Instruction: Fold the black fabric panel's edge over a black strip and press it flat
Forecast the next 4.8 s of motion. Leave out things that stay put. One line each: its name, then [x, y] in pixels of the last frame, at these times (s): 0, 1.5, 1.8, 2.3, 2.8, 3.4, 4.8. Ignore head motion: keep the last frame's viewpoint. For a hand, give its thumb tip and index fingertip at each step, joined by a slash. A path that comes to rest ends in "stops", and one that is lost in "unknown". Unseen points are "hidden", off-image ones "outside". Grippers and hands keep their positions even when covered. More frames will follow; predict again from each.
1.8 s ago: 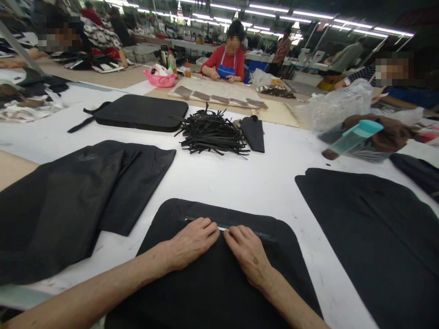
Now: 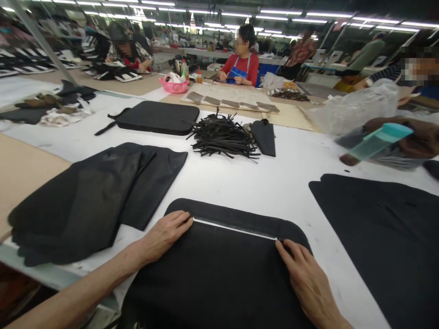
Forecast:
black fabric panel with slit: [219, 274] [226, 271] [224, 266] [218, 267] [213, 266] [215, 263] [219, 260]
left hand: [182, 227]/[194, 223] [280, 279]/[283, 258] [277, 279]/[282, 260] [205, 221]/[215, 224] [193, 216]/[199, 220] [199, 213]/[201, 216] [198, 209]/[199, 213]
right hand: [299, 265]/[277, 242] [283, 231]/[288, 235] [293, 226]/[290, 231] [228, 225]/[225, 227] [211, 223]/[208, 223] [211, 215]/[208, 217] [236, 217]/[236, 223]

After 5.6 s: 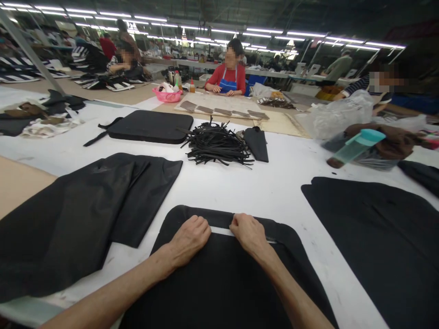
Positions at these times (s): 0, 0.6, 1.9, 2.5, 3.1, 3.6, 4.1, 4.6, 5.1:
black fabric panel with slit: [223, 279] [229, 280] [236, 282] [232, 280] [234, 281] [230, 277] [230, 275] [227, 280] [226, 271]
left hand: [202, 234]/[206, 236] [210, 240]/[223, 226] [219, 248]/[229, 231] [222, 246]/[234, 233] [238, 247]/[245, 235] [248, 247]/[263, 237] [250, 245]/[268, 237] [257, 251]/[271, 237] [211, 242]/[213, 238]
right hand: [237, 224]/[234, 228] [237, 225]/[237, 228] [267, 235]/[266, 240] [269, 231]/[270, 238] [265, 232]/[270, 238] [269, 234]/[276, 237] [274, 237]/[277, 237] [277, 237]/[278, 238] [277, 238]/[280, 241]

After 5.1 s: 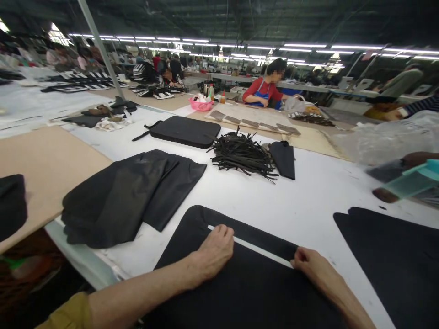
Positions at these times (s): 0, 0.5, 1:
black fabric panel with slit: [237, 279] [229, 278] [225, 278]
left hand: [225, 245]/[228, 242] [203, 260]/[214, 239] [203, 252]/[211, 238]
right hand: [297, 262]/[300, 266] [269, 241]/[268, 241] [210, 223]/[213, 225]

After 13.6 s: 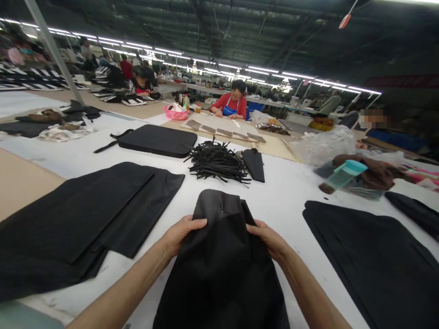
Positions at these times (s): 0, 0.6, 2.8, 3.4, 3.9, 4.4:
black fabric panel with slit: [219, 270] [230, 267] hidden [259, 251] [232, 257] [230, 289]
left hand: [207, 223]/[212, 222] [221, 222]/[227, 224] unknown
right hand: [245, 226]/[239, 225] [228, 245]/[228, 235] unknown

